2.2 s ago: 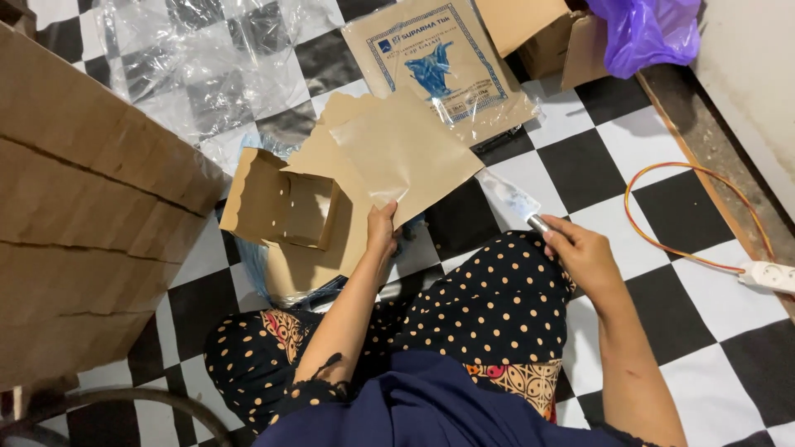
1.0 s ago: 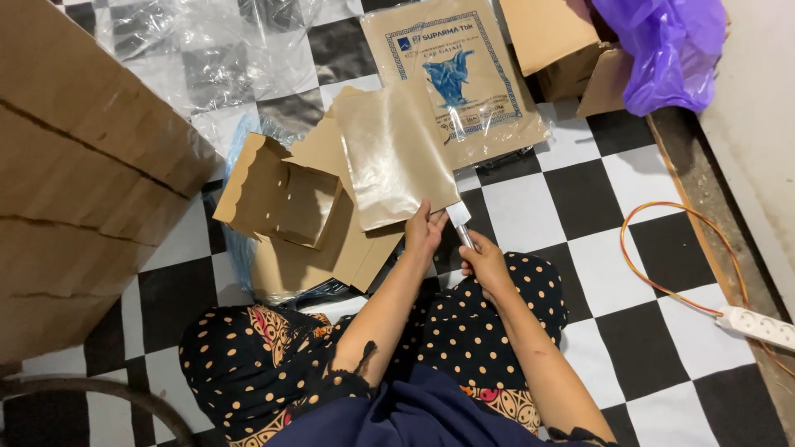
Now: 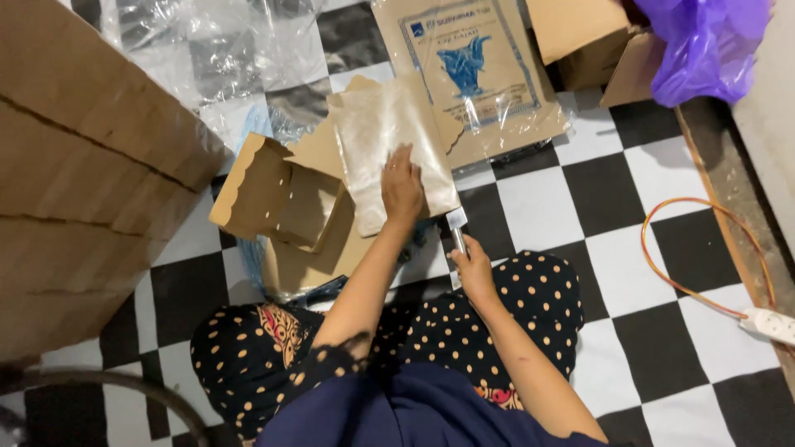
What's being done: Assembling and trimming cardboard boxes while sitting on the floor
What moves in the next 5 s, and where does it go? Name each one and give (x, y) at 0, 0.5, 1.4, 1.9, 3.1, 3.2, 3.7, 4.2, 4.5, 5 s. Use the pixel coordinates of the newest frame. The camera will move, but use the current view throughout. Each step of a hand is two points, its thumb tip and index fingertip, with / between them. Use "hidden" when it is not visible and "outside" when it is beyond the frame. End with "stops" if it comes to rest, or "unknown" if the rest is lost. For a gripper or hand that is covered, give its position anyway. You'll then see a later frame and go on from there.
kitchen knife: (457, 227) (460, 228) (454, 239) (456, 243) (468, 229) (466, 226) (471, 228) (470, 224) (470, 225) (454, 243)
left hand: (413, 166)/(412, 145) (424, 171)/(416, 151) (451, 177)/(448, 158) (446, 171)/(443, 158) (449, 164)/(430, 143) (448, 164)/(429, 143) (448, 164)/(428, 142) (448, 165)/(428, 144) (446, 165)/(427, 144) (436, 188)/(427, 167)
right hand: (454, 252)/(459, 239) (454, 241)/(455, 242) (452, 257)/(449, 258) (451, 254)/(450, 256) (468, 246)/(465, 256) (464, 242)/(463, 252) (472, 248)/(471, 258) (468, 240)/(470, 252) (471, 242)/(471, 251) (448, 250)/(445, 258)

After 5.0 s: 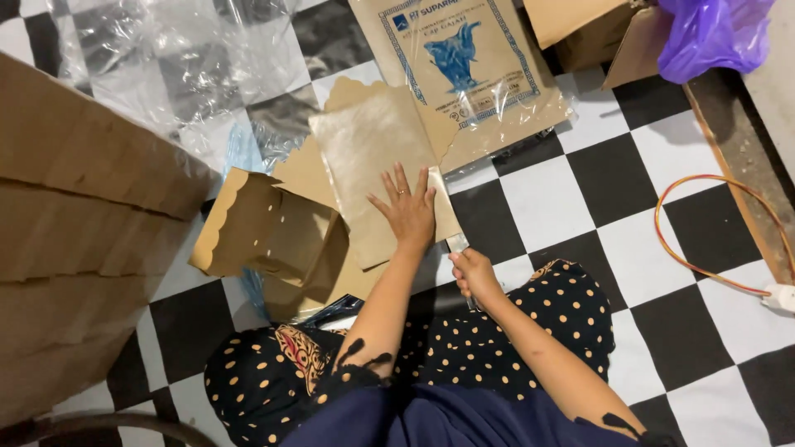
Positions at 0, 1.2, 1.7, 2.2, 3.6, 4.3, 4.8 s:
kitchen knife: (458, 246) (459, 239) (460, 230) (461, 223) (456, 202) (458, 183) (454, 169)
left hand: (434, 191)/(422, 169) (432, 190)/(419, 168) (432, 190)/(419, 168) (434, 191)/(419, 167) (421, 155)/(411, 161) (421, 152)/(410, 132) (422, 153)/(411, 133)
right hand: (453, 254)/(450, 262) (457, 252)/(454, 261) (457, 244)/(457, 255) (458, 238)/(459, 247) (452, 212)/(453, 220) (461, 199)/(458, 206) (457, 183)/(457, 189)

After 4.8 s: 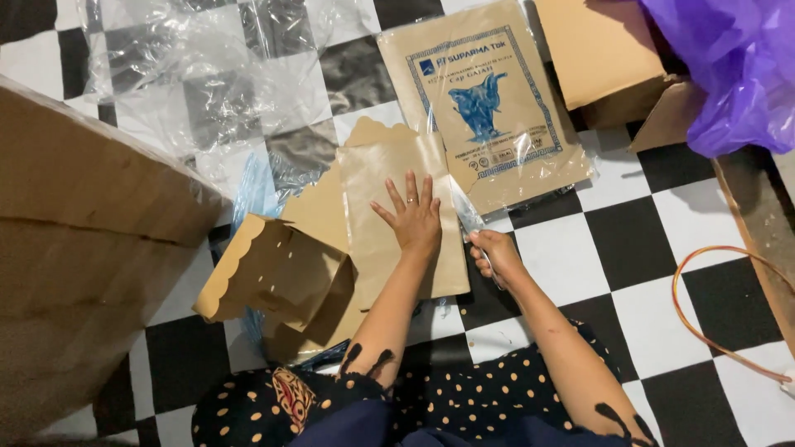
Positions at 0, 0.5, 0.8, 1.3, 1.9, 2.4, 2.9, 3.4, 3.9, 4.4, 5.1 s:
kitchen knife: (467, 215) (464, 204) (463, 192) (463, 184) (460, 173) (514, 172) (520, 203) stops
folded brown wrapping paper: (402, 219) (403, 217) (403, 219) (402, 219) (404, 221) (403, 221) (402, 220) (422, 226) (422, 232) (424, 239) (429, 228)
left hand: (437, 200)/(428, 179) (437, 200)/(428, 179) (437, 201)/(428, 181) (439, 203)/(429, 181) (440, 203)/(431, 182) (438, 204)/(430, 183) (425, 219)/(420, 203) (378, 280)/(372, 269) (383, 281)/(379, 281) (386, 280)/(390, 279) (403, 268)/(393, 261)
right hand: (471, 233)/(469, 238) (467, 220)/(465, 225) (467, 209)/(464, 215) (466, 200)/(464, 206) (460, 184)/(457, 190) (518, 201)/(519, 204) (449, 256)/(460, 241) (471, 264)/(480, 253) (474, 276)/(486, 258) (394, 289)/(402, 267) (434, 266)/(426, 250)

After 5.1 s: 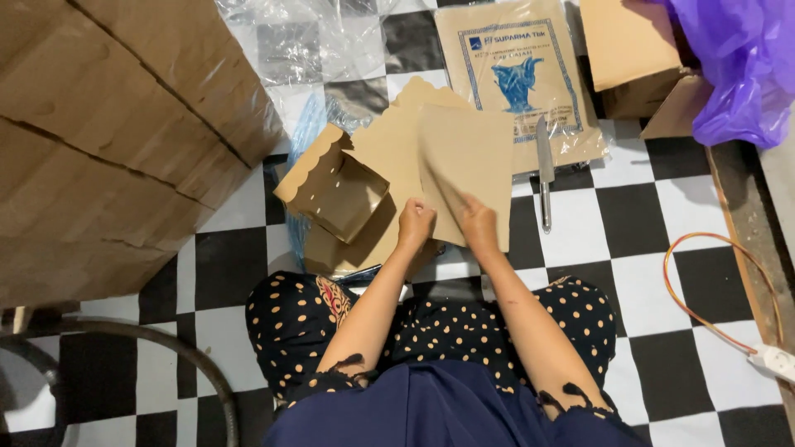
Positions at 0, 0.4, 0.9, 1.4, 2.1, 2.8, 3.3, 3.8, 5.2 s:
kitchen knife: (545, 168) (545, 168) (545, 168) (545, 168) (545, 168) (545, 168) (543, 169) (517, 249) (485, 221)
folded brown wrapping paper: (465, 176) (474, 158) (473, 174) (516, 171) (507, 171) (446, 162) stops
left hand: (434, 212)/(425, 207) (440, 185)/(423, 149) (443, 199)/(454, 199) (461, 196)/(450, 169) (413, 170)/(404, 168) (414, 192)/(405, 174) (408, 178)/(388, 171) (415, 176)/(394, 167) (493, 165)/(489, 149)
right hand: (465, 208)/(460, 193) (550, 172)/(529, 149) (487, 231)/(481, 206) (567, 213)/(569, 214) (563, 212)/(568, 212) (454, 235)/(442, 207) (542, 208)/(548, 196) (534, 278)/(531, 260) (472, 247)/(469, 250)

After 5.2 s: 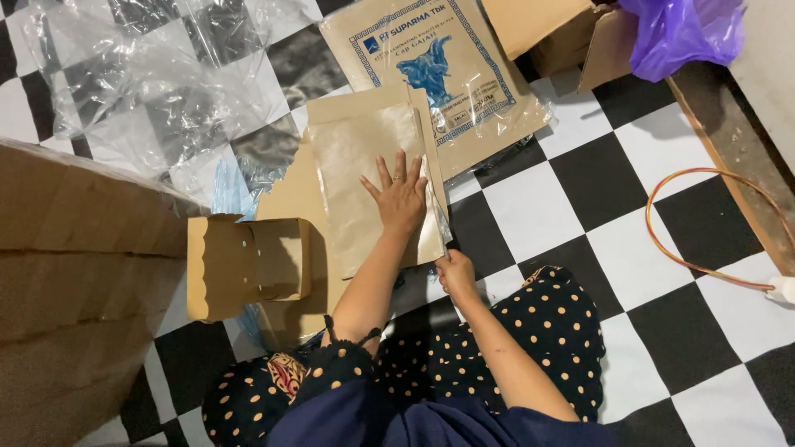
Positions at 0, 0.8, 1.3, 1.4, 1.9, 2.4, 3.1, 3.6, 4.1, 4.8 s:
kitchen knife: (443, 230) (439, 203) (440, 194) (441, 191) (438, 178) (436, 164) stops
left hand: (424, 178)/(418, 159) (424, 179)/(417, 160) (425, 179)/(418, 160) (425, 178)/(419, 159) (421, 157)/(413, 136) (419, 157)/(413, 136) (419, 140)/(413, 119) (420, 143)/(416, 116) (421, 142)/(418, 117) (424, 140)/(417, 107)
right hand: (438, 261)/(436, 265) (442, 231)/(440, 237) (441, 221)/(439, 225) (440, 215)/(438, 219) (437, 205)/(438, 210) (435, 186)/(438, 193) (440, 188)/(442, 197) (438, 187)/(439, 197) (437, 193)/(437, 203) (442, 194)/(442, 204)

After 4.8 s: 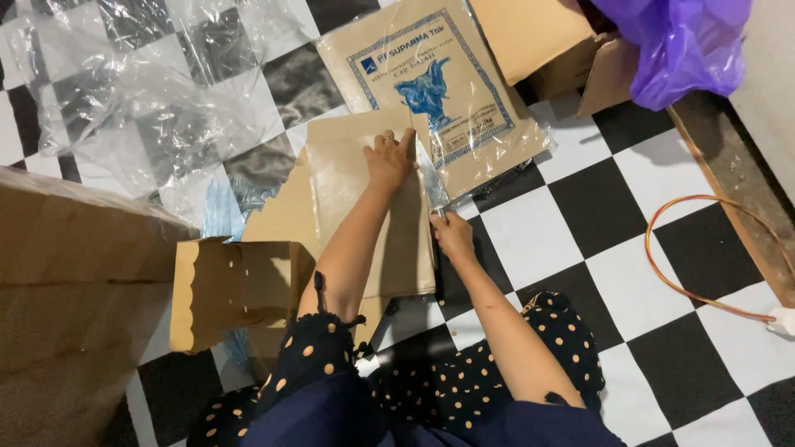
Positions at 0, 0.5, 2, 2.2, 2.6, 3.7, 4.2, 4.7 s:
kitchen knife: (434, 189) (437, 190) (436, 190) (438, 192) (442, 196) (452, 191) (483, 200) (485, 210)
folded brown wrapping paper: (370, 216) (373, 221) (379, 232) (380, 230) (381, 231) (381, 240) (383, 242) (373, 245)
left hand: (417, 164)/(411, 130) (416, 135)/(414, 136) (416, 144)/(410, 145) (416, 144)/(412, 144) (416, 143)/(413, 142) (416, 149)/(415, 148) (374, 168)/(366, 152) (342, 230)/(300, 199)
right hand: (435, 218)/(436, 229) (437, 219)/(436, 226) (433, 215)/(434, 222) (434, 219)/(436, 224) (443, 223)/(445, 224) (462, 223)/(473, 216) (484, 231)/(488, 228) (422, 270)/(412, 251)

